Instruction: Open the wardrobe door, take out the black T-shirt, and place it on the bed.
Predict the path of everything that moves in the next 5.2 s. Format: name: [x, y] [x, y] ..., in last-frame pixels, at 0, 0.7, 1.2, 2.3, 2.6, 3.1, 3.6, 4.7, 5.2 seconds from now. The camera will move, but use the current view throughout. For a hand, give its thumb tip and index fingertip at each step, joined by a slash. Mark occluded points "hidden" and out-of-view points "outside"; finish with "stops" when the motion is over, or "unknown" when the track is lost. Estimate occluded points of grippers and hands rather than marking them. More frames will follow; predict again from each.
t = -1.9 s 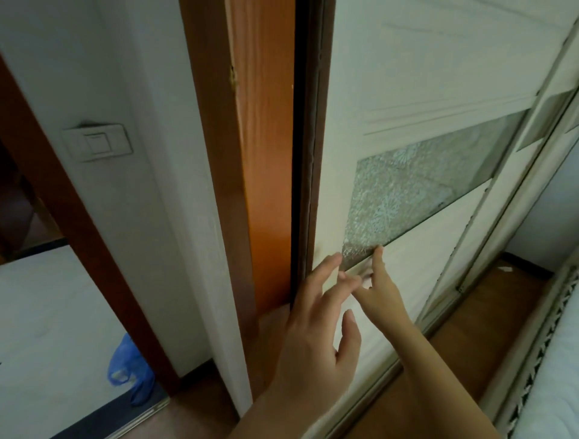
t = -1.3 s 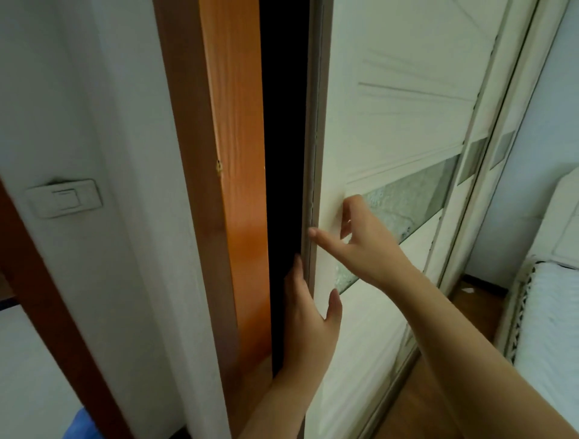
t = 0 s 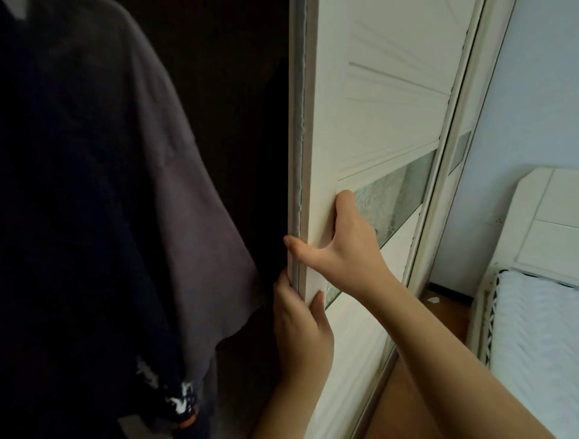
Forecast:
white sliding wardrobe door: [378, 208] [437, 168] [440, 176] [426, 267] stops
black T-shirt on blue hanger: [54, 226] [54, 226] [54, 226] [54, 226] [54, 226] [41, 218] [28, 209] outside hidden
left hand: [329, 285]/[292, 258] [390, 223]/[369, 204] [387, 231]/[367, 210] unknown
right hand: [283, 236]/[328, 218] [374, 183]/[392, 176] [376, 184]/[394, 178] [82, 321]/[90, 282] outside outside outside unknown

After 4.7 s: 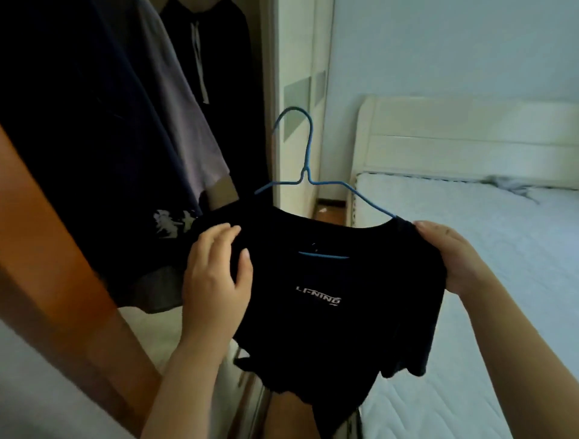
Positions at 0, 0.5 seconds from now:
black T-shirt on blue hanger: [321, 303] outside
left hand: [243, 247]/[238, 227] [461, 299]/[452, 291]
right hand: [411, 221]/[405, 241] outside

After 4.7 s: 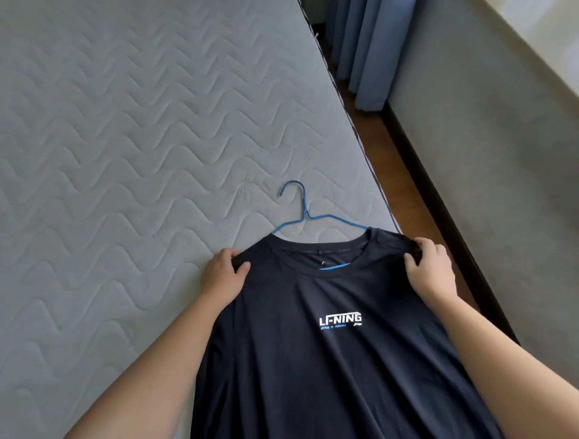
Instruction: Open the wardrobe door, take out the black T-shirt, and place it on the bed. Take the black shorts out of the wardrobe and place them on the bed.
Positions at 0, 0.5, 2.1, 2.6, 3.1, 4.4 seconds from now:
left hand: [244, 261]/[235, 254] outside unknown
right hand: [407, 253]/[416, 240] outside unknown

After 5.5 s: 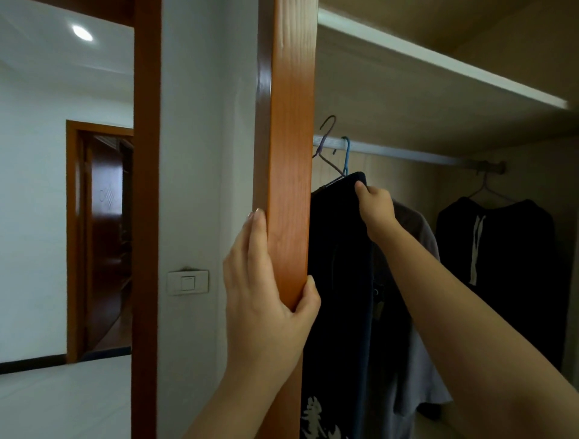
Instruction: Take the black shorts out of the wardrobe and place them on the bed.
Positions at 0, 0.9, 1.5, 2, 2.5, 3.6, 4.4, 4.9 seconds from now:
black shorts on purple hanger: [339, 303] outside hidden hidden hidden hidden hidden hidden
left hand: [318, 278]/[269, 207] [431, 395]/[414, 349] outside unknown
right hand: [358, 181]/[350, 196] outside unknown

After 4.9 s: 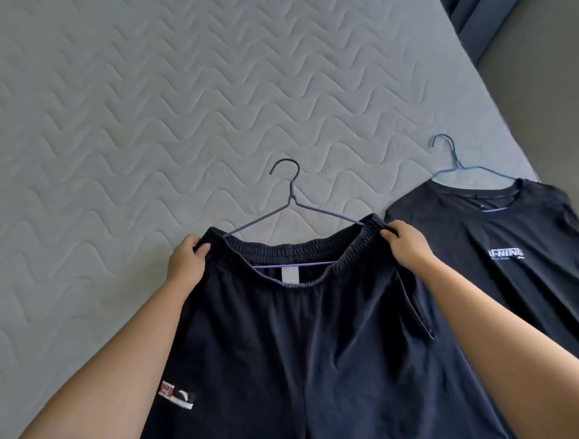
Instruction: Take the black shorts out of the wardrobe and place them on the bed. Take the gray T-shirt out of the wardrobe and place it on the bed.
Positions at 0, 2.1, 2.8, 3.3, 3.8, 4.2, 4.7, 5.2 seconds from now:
left hand: [205, 243]/[201, 242] outside unknown
right hand: [383, 228]/[384, 229] outside outside outside unknown

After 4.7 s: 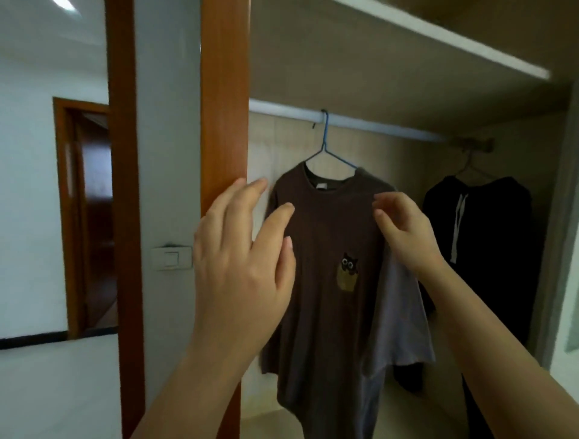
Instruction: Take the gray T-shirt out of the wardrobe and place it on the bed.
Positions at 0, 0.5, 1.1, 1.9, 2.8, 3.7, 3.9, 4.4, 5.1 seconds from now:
gray T-shirt on blue hanger: [339, 299] [329, 275] [309, 262] outside outside hidden hidden hidden hidden
left hand: [280, 233]/[280, 201] [252, 209]/[225, 147] [248, 220]/[218, 145] [368, 368]/[371, 346] outside unknown
right hand: [376, 210]/[372, 198] [362, 184]/[366, 191] [350, 165]/[340, 178] [526, 377]/[517, 389] unknown

